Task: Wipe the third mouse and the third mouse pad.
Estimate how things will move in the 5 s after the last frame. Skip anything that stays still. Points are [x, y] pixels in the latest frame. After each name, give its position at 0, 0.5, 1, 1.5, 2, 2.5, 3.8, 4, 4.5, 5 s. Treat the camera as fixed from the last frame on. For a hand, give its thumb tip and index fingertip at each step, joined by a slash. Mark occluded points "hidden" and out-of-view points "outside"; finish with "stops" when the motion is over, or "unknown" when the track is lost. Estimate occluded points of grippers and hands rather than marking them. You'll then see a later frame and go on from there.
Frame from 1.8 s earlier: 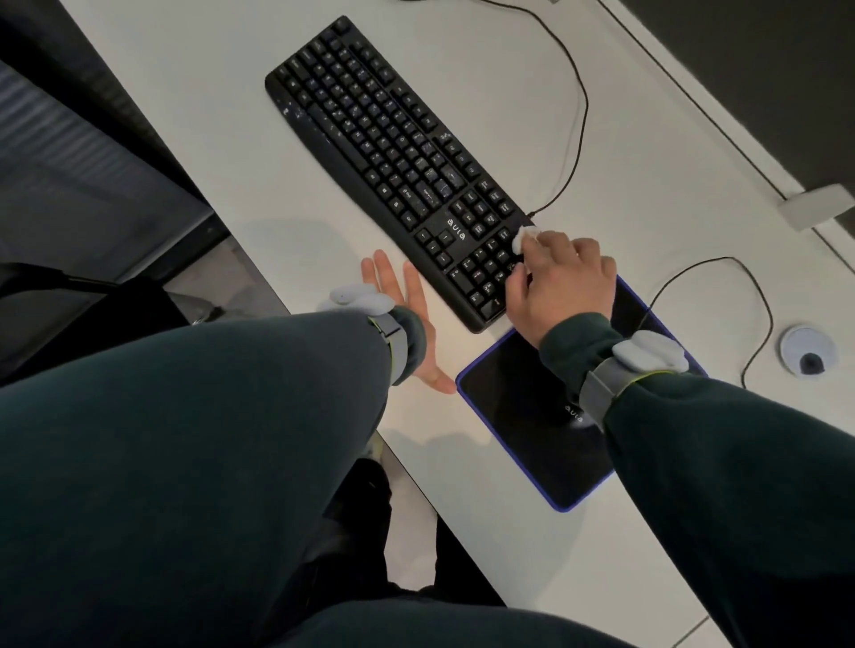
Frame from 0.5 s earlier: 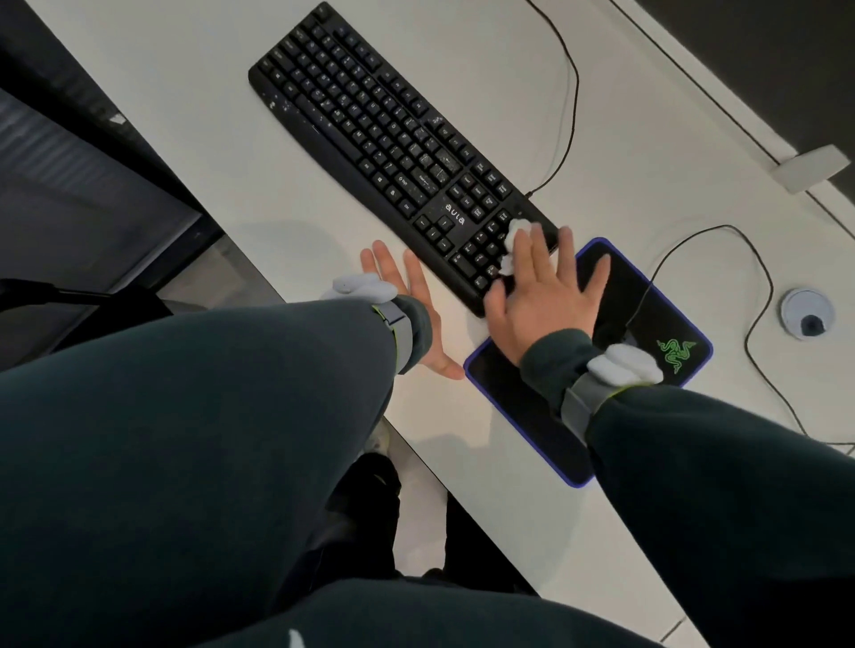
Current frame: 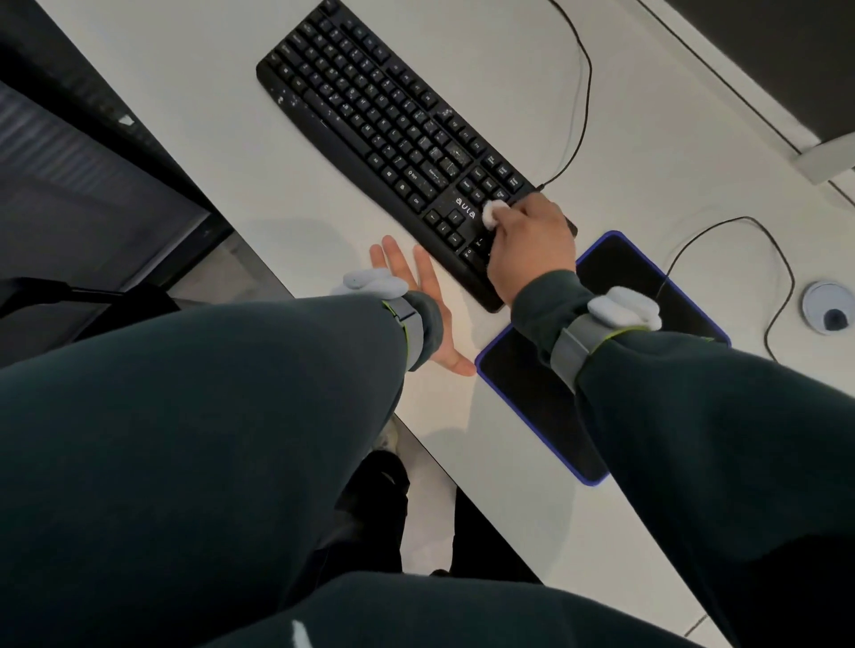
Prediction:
crumpled white wipe: [493, 214] [447, 190] [441, 215] [468, 202] [486, 152] [469, 155] [448, 197] [416, 223] [477, 177] [434, 202]
left hand: [487, 361]/[403, 245] [486, 362]/[405, 246] [489, 363]/[427, 247] [488, 363]/[407, 246] [489, 362]/[406, 245] [487, 365]/[407, 244] [486, 365]/[410, 243] [484, 363]/[414, 249] [489, 362]/[410, 245] [489, 361]/[420, 253]
right hand: [514, 237]/[502, 222] [466, 215]/[458, 205] [427, 250]/[433, 218] [461, 239]/[467, 206] [512, 163]/[505, 150] [481, 160]/[484, 163] [463, 193]/[459, 197] [425, 218]/[423, 216] [484, 184]/[481, 182] [443, 238]/[442, 217]

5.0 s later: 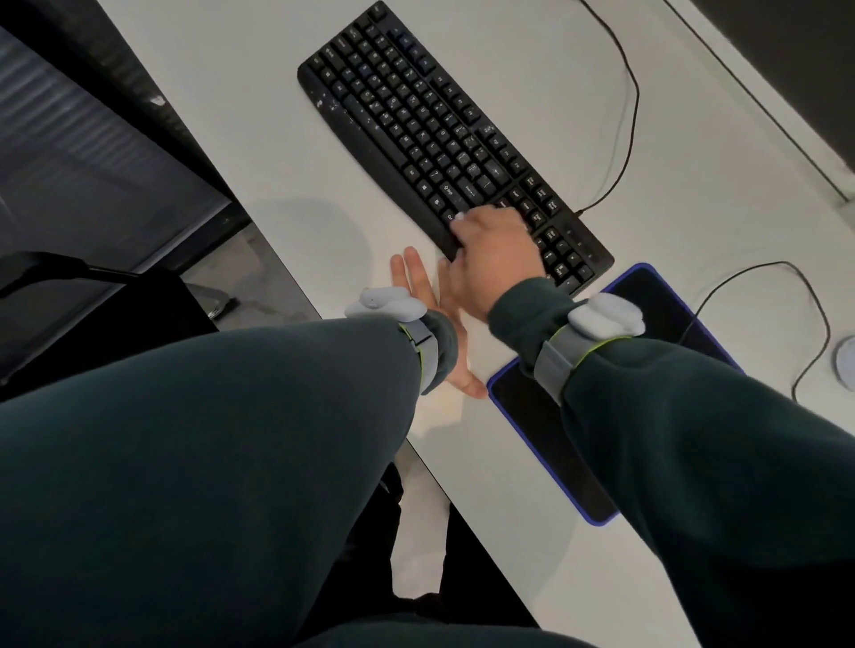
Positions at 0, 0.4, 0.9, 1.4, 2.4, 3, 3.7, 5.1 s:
crumpled white wipe: [460, 218] [472, 208] [489, 198] [506, 189] [551, 265] [552, 262] [530, 297] [568, 232]
left hand: [500, 385]/[439, 266] [494, 386]/[428, 258] [497, 386]/[428, 258] [498, 388]/[432, 257] [500, 388]/[431, 257] [502, 384]/[426, 256] [510, 382]/[424, 256] [431, 253]/[421, 229]
right hand: [466, 255]/[466, 233] [478, 235]/[475, 231] [479, 221]/[470, 227] [522, 193]/[506, 196] [559, 269]/[566, 269] [563, 258]/[566, 255] [547, 317]/[545, 312] [584, 234]/[582, 241]

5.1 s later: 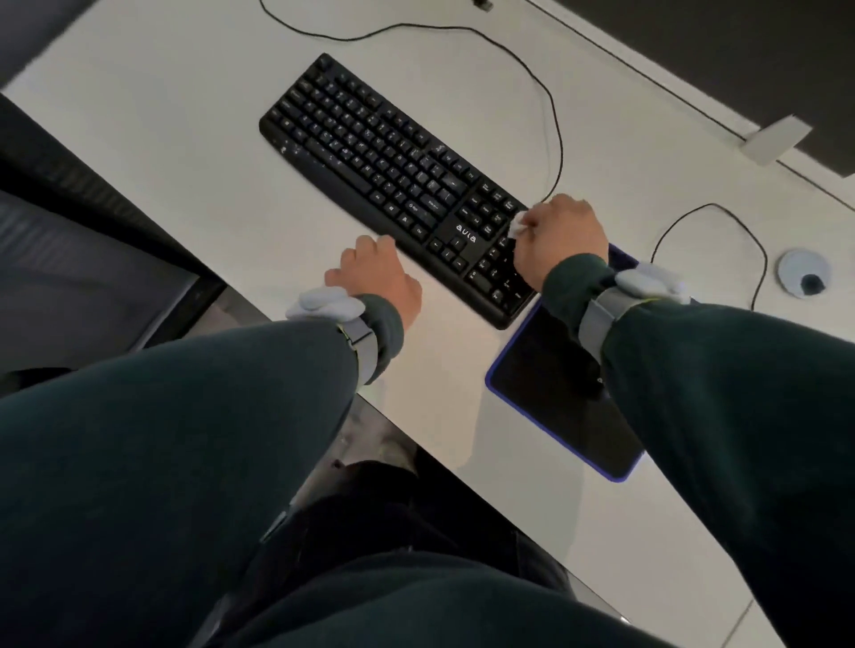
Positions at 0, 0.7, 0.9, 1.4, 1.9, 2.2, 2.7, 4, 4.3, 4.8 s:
crumpled white wipe: [518, 224] [427, 179] [445, 188] [406, 167] [341, 162] [284, 114] [298, 134] [305, 83] [300, 79] [311, 68]
left hand: [402, 273]/[388, 255] [314, 208]/[285, 152] [291, 168]/[254, 98] [260, 160]/[270, 103] [261, 154]/[284, 92] [269, 146]/[288, 91] [261, 150]/[286, 93] [263, 149]/[287, 93] [262, 150]/[288, 96] [262, 153]/[291, 101]
right hand: [532, 223]/[533, 229] [441, 189]/[440, 187] [456, 196]/[467, 197] [404, 184]/[424, 186] [331, 184]/[342, 192] [276, 139]/[281, 144] [286, 164]/[298, 164] [295, 117]/[305, 116] [302, 107]/[308, 110] [315, 87]/[328, 90]

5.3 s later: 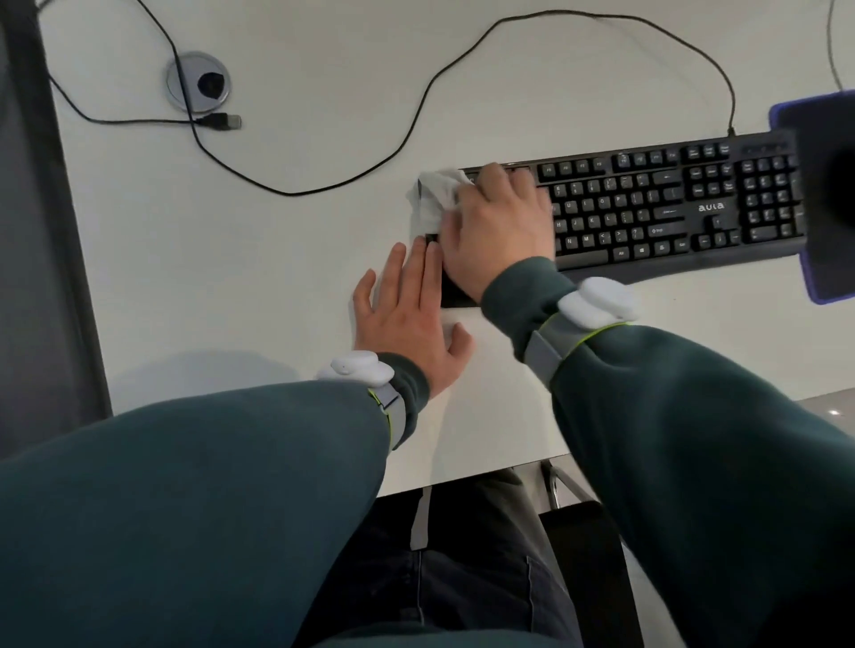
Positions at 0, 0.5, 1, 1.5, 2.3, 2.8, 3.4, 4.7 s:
crumpled white wipe: [440, 195] [483, 180] [524, 172] [596, 159] [611, 162] [709, 141] [679, 134] [541, 165]
right hand: [461, 220]/[474, 216] [506, 215]/[507, 199] [553, 208]/[535, 173] [615, 208]/[597, 174] [642, 180]/[618, 162] [706, 172]/[709, 165] [667, 172]/[668, 175] [576, 211]/[551, 191]

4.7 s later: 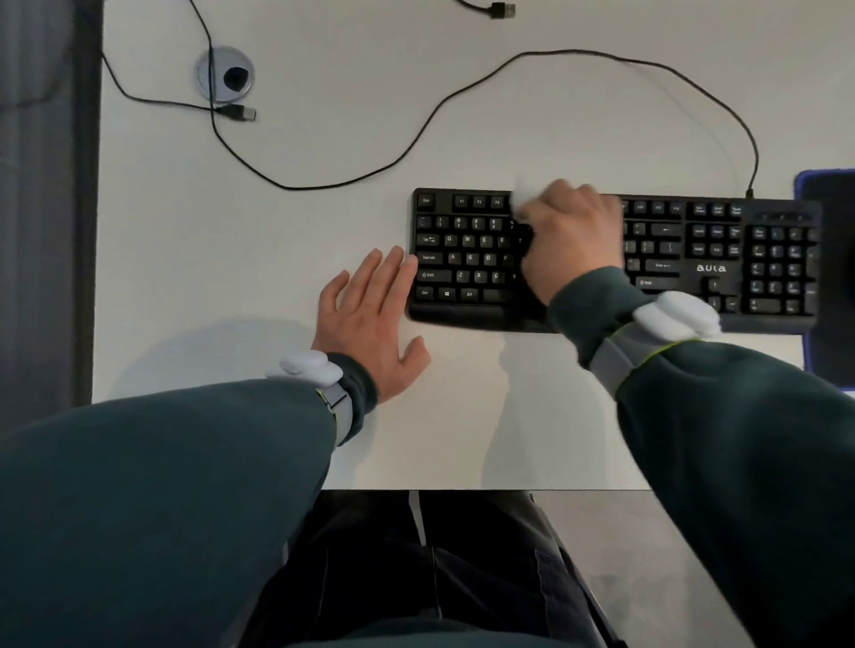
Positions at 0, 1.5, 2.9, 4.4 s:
crumpled white wipe: [526, 196] [528, 241] [424, 289] [419, 227]
right hand: [553, 247]/[535, 224] [549, 286]/[539, 269] [436, 317]/[423, 306] [414, 275]/[408, 268]

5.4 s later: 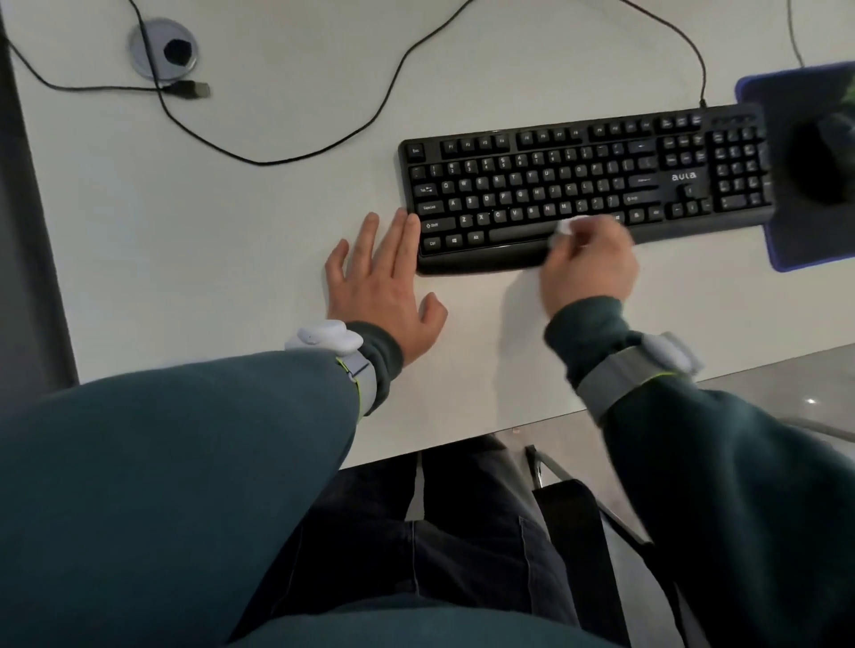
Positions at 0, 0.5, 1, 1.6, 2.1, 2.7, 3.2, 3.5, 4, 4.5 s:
crumpled white wipe: [568, 227] [683, 190] [662, 136] [681, 126] [700, 138] [647, 171] [684, 181] [745, 120] [696, 148] [615, 184]
left hand: [427, 295]/[404, 219] [528, 244]/[499, 134] [626, 239]/[615, 101] [644, 240]/[611, 123] [649, 243]/[614, 125] [642, 241]/[619, 110] [646, 243]/[619, 112] [647, 242]/[620, 112] [644, 244]/[616, 119] [601, 252]/[588, 119]
right hand: [570, 228]/[569, 226] [701, 197]/[689, 188] [698, 125]/[687, 123] [704, 131]/[702, 137] [719, 150]/[715, 148] [675, 197]/[659, 200] [710, 207]/[703, 204] [771, 118]/[755, 122] [721, 163]/[710, 159] [645, 207]/[637, 200]

